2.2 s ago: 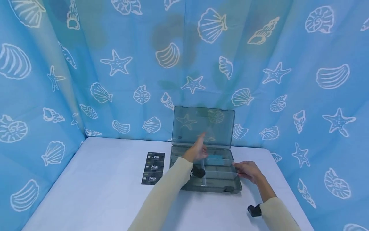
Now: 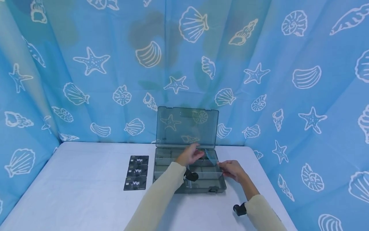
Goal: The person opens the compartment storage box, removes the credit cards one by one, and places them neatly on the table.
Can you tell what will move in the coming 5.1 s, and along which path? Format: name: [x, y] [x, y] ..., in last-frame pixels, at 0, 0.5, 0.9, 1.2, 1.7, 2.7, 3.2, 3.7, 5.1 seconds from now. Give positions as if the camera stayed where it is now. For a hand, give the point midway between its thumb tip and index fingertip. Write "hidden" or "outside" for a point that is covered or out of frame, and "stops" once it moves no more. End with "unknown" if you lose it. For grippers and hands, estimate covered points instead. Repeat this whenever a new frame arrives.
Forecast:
teal card: [209, 157] [207, 153] [187, 145] [164, 141] [138, 148] [140, 149] [141, 150] [140, 150] hidden
left hand: [201, 145] [203, 151] [181, 140] [159, 138] [134, 146] [136, 148] stops

